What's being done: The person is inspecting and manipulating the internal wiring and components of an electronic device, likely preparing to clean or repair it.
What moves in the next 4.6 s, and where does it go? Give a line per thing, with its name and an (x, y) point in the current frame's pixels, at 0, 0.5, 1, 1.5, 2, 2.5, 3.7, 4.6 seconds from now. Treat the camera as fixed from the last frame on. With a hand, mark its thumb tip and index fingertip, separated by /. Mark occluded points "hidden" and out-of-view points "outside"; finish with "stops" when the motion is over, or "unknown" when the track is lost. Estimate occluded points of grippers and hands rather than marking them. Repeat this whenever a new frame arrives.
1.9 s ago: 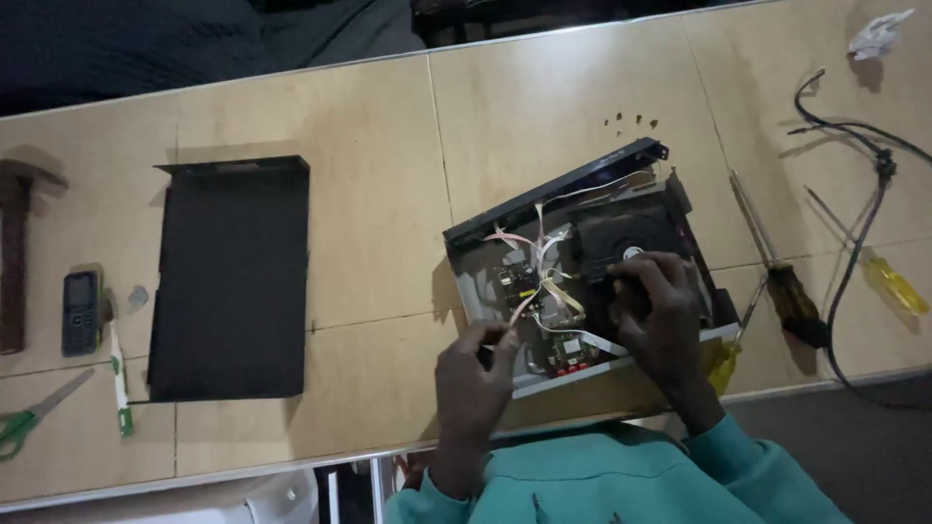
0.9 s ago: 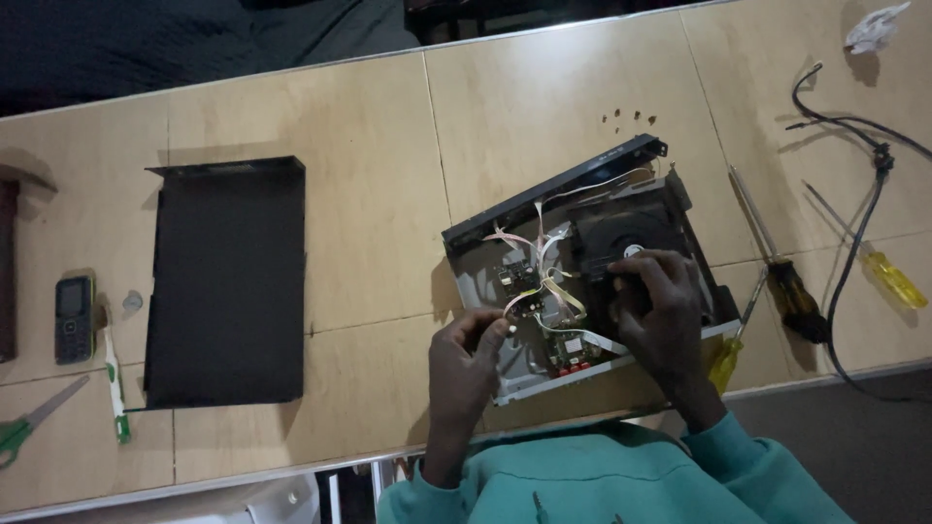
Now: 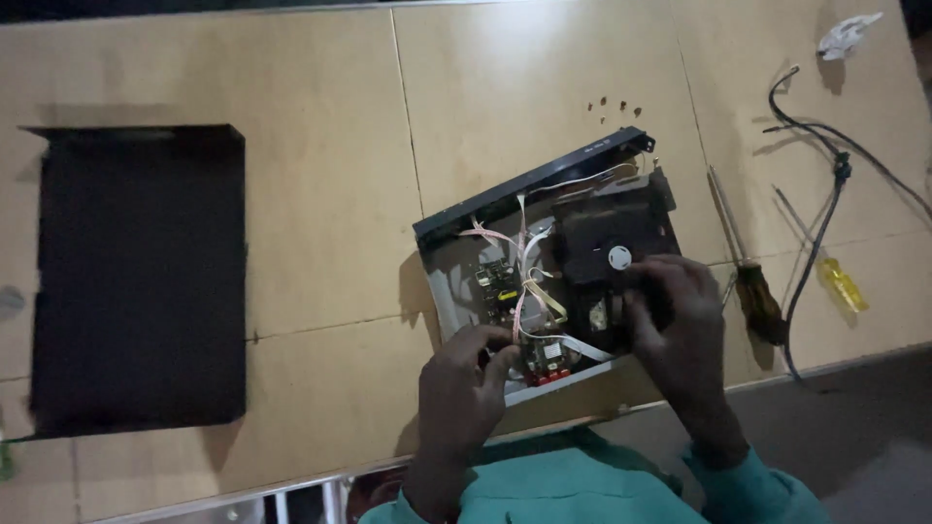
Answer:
right hand: (633, 300)/(639, 268) (576, 339)/(634, 256) (587, 336)/(631, 259) (617, 332)/(654, 253) (616, 332)/(652, 255) (617, 323)/(657, 256) (596, 360)/(601, 352) (591, 356)/(589, 345)

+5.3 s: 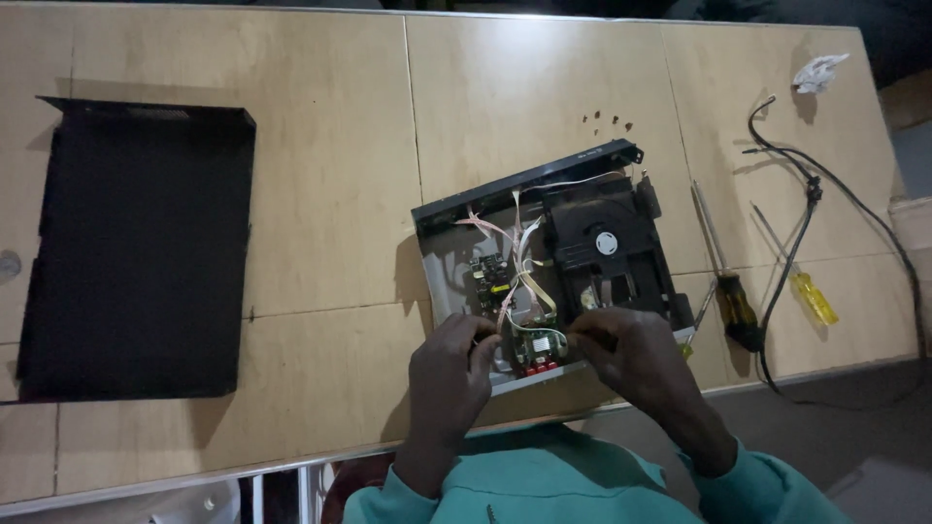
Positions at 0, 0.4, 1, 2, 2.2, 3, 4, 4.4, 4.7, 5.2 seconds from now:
right hand: (573, 342)/(569, 335) (571, 346)/(567, 342) (563, 348)/(564, 341) (561, 333)/(564, 333) (562, 333)/(563, 332) (567, 335)/(569, 341) (566, 324)/(569, 337) (566, 328)/(577, 341) (569, 331)/(571, 340) (575, 342)/(575, 347)

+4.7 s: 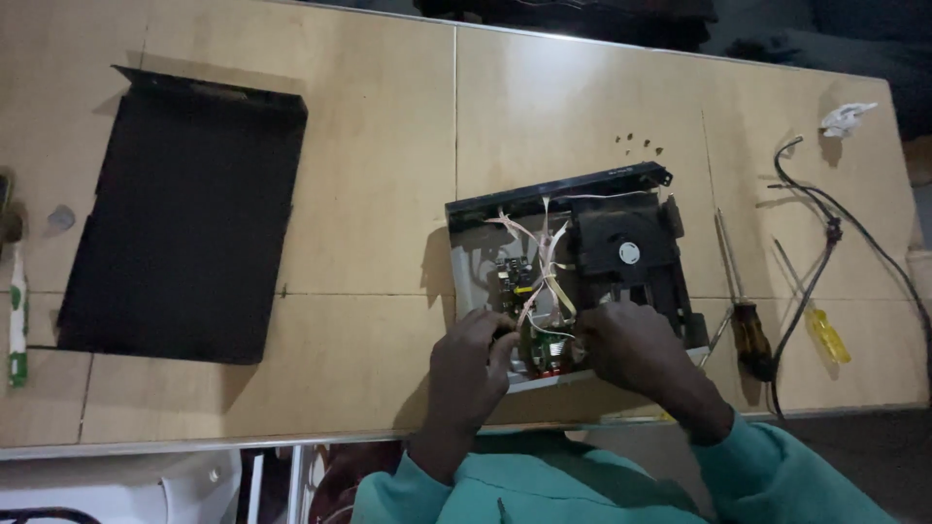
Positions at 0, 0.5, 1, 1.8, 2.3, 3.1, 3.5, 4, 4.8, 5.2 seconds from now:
left hand: (517, 337)/(517, 330) (515, 338)/(516, 332) (518, 335)/(517, 334) (518, 335)/(515, 334) (517, 339)/(516, 332) (515, 337)/(513, 332) (516, 338)/(517, 332) (516, 339)/(516, 332) (539, 343)/(538, 344) (549, 336)/(544, 352)
right hand: (584, 341)/(585, 350) (589, 352)/(589, 357) (588, 354)/(590, 351) (575, 346)/(582, 339) (579, 345)/(580, 344) (579, 340)/(580, 344) (577, 342)/(582, 338) (584, 343)/(582, 347) (608, 346)/(605, 321) (578, 347)/(569, 337)

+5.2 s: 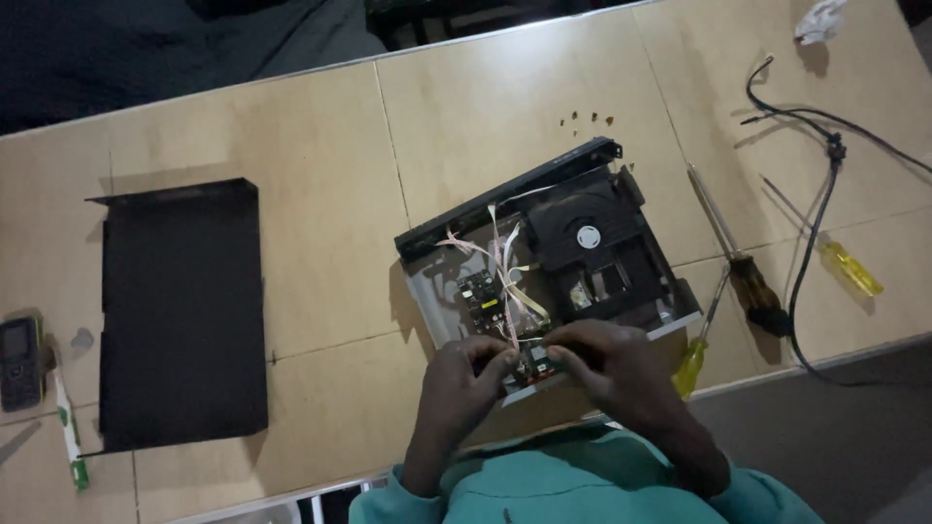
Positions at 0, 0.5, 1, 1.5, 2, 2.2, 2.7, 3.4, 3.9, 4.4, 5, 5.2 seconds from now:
left hand: (518, 350)/(521, 364) (540, 408)/(523, 357) (534, 401)/(514, 353) (503, 389)/(520, 349) (499, 387)/(522, 344) (503, 393)/(520, 347) (505, 389)/(522, 344) (507, 393)/(521, 346) (511, 388)/(524, 342) (507, 384)/(524, 340) (478, 386)/(486, 360) (465, 378)/(470, 351)
right hand: (547, 356)/(543, 344) (530, 354)/(526, 346) (551, 371)/(543, 368) (546, 363)/(547, 357) (543, 360)/(542, 357) (545, 364)/(546, 349) (548, 362)/(548, 363) (560, 363)/(534, 339) (544, 368)/(544, 357) (552, 359)/(542, 348) (575, 354)/(585, 348) (584, 368)/(591, 355)

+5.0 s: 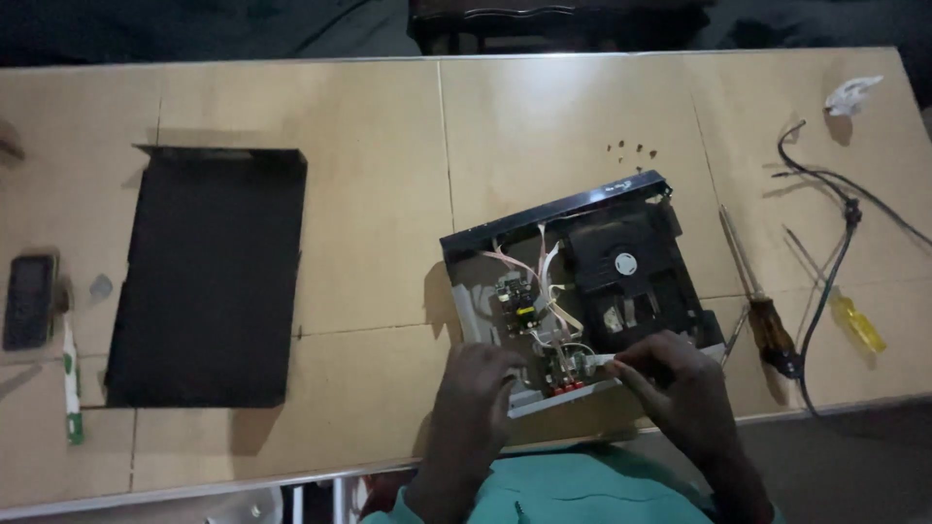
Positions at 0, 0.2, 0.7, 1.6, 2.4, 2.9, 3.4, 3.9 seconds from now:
left hand: (511, 391)/(525, 366) (500, 381)/(508, 355) (515, 352)/(521, 325) (463, 255)/(461, 233) (470, 257)/(468, 234) (469, 265)/(457, 243) (462, 269)/(457, 246) (469, 258)/(463, 244)
right hand: (612, 371)/(621, 367) (615, 387)/(622, 374) (605, 427)/(599, 414) (712, 352)/(716, 350) (702, 358)/(699, 354) (702, 280)/(700, 285) (712, 185)/(695, 166) (718, 186)/(706, 192)

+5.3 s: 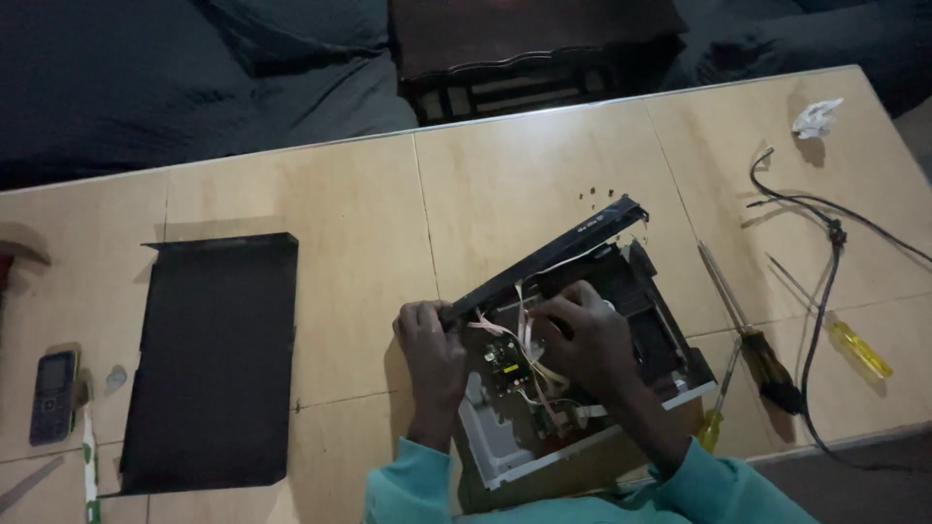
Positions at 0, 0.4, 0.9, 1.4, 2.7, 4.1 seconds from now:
open DVD player chassis: (571, 364) (571, 359) (568, 361) (565, 360) (562, 353) (552, 343)
black disc drive mechanism: (622, 309) (622, 309) (605, 323) (602, 325) (594, 318) (584, 304)
left hand: (458, 318)/(449, 311) (454, 328)/(447, 314) (449, 335)/(447, 317) (450, 340)/(444, 315) (450, 329)/(446, 315) (452, 321)/(443, 313)
right hand: (537, 320)/(532, 312) (537, 329)/(533, 324) (622, 351)/(606, 297) (599, 357)/(598, 305) (603, 348)/(607, 302) (597, 332)/(594, 289)

